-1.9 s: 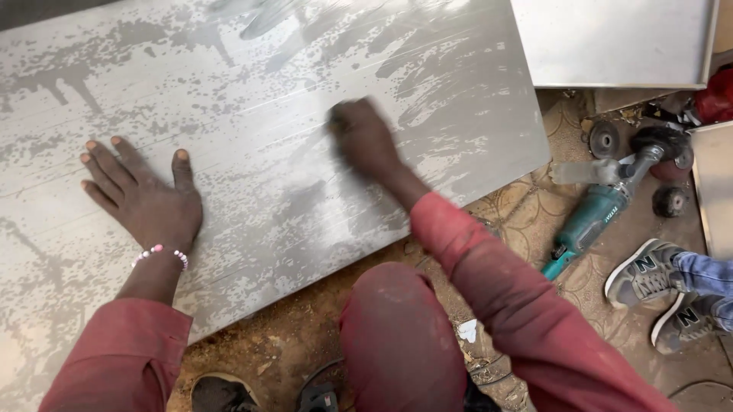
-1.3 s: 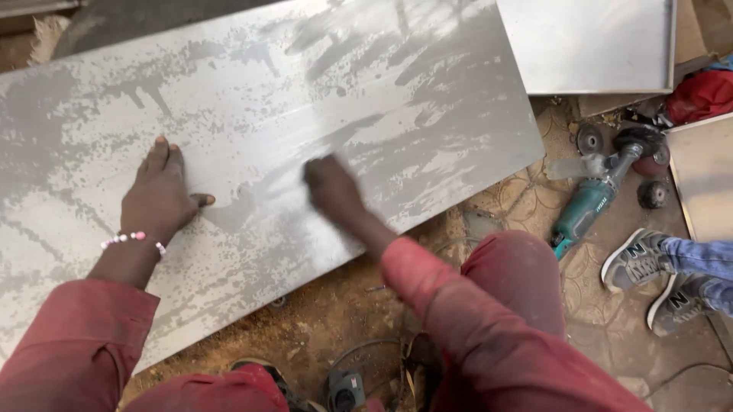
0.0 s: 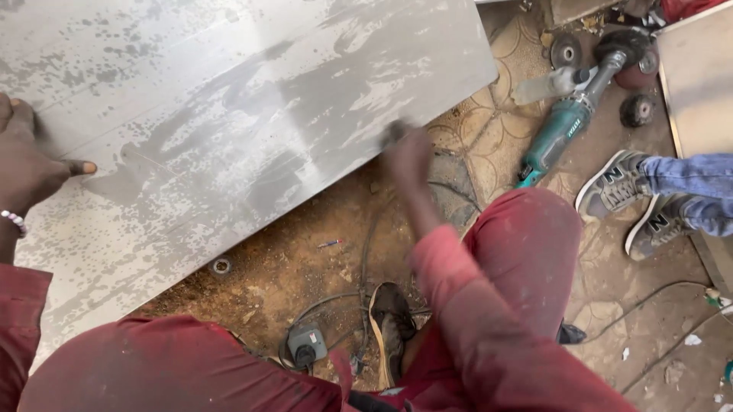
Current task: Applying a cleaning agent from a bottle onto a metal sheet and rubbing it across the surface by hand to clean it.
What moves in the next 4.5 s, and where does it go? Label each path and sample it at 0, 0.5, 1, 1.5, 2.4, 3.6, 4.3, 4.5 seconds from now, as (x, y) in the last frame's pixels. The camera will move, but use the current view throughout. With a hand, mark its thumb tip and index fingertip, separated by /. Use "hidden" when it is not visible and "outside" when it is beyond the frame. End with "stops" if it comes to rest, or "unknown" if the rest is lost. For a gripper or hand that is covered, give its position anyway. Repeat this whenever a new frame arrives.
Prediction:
small dark green scouring pad: (393, 134) (282, 175) (230, 172) (295, 115) (407, 17) outside outside outside
right hand: (394, 149)/(382, 146) (301, 182)/(288, 191) (250, 175)/(240, 178) (189, 175)/(169, 183) (389, 30)/(386, 26) outside outside outside

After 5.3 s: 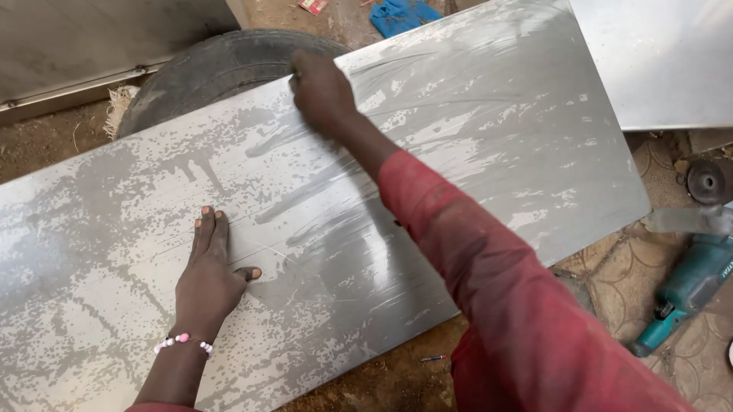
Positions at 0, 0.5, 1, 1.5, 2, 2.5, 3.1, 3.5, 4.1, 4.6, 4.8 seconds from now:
small dark green scouring pad: (295, 78) (356, 50) (359, 60) (481, 19) (226, 96) (126, 152) (224, 164) (317, 126) (304, 212) (260, 253) (426, 141)
left hand: (253, 273)/(219, 214) (256, 273)/(220, 215) (253, 272)/(217, 213) (252, 277)/(220, 217) (258, 274)/(220, 220) (259, 264)/(241, 224) (261, 270)/(225, 224) (261, 268)/(226, 224) (258, 267)/(222, 223) (256, 268)/(218, 219) (254, 269)/(216, 221)
right hand: (311, 75)/(309, 75) (367, 51)/(367, 49) (369, 64)/(368, 63) (476, 18)/(477, 15) (232, 106)/(234, 108) (149, 167)/(149, 160) (238, 162)/(240, 158) (328, 152)/(327, 136) (314, 198)/(310, 185) (279, 244)/(271, 241) (410, 161)/(412, 161)

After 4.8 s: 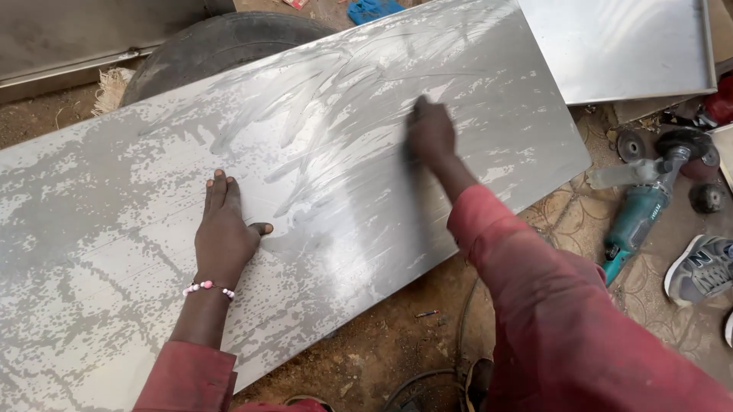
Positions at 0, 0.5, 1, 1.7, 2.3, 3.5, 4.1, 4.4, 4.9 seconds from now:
small dark green scouring pad: (418, 108) (436, 101) (341, 148) (126, 318) (173, 134) (107, 124) outside outside outside
left hand: (271, 228)/(232, 186) (277, 228)/(233, 185) (274, 230)/(230, 180) outside outside outside outside outside outside/(9, 401)
right hand: (405, 126)/(406, 128) (425, 113)/(426, 111) (338, 154)/(344, 148) (159, 316)/(145, 313) (182, 133)/(186, 135) (109, 126)/(102, 118) outside outside outside

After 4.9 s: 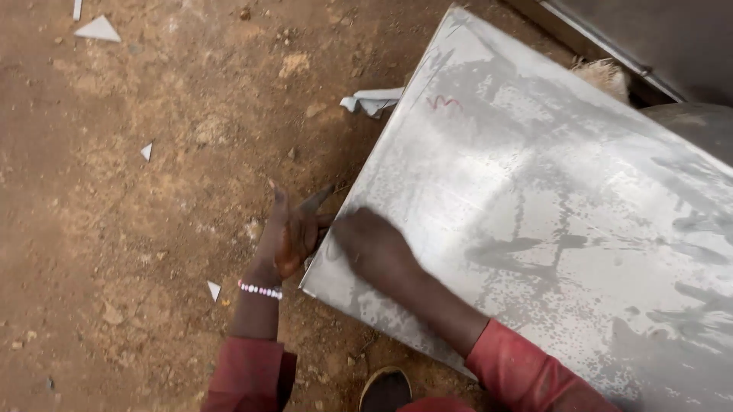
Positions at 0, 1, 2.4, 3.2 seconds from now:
small dark green scouring pad: (342, 228) (422, 185) (498, 353) (580, 382)
left hand: (273, 182)/(333, 185) (274, 180)/(342, 177) (317, 196)/(330, 178) outside
right hand: (347, 242)/(342, 241) (408, 194)/(416, 189) (490, 342)/(485, 346) (594, 377)/(585, 381)

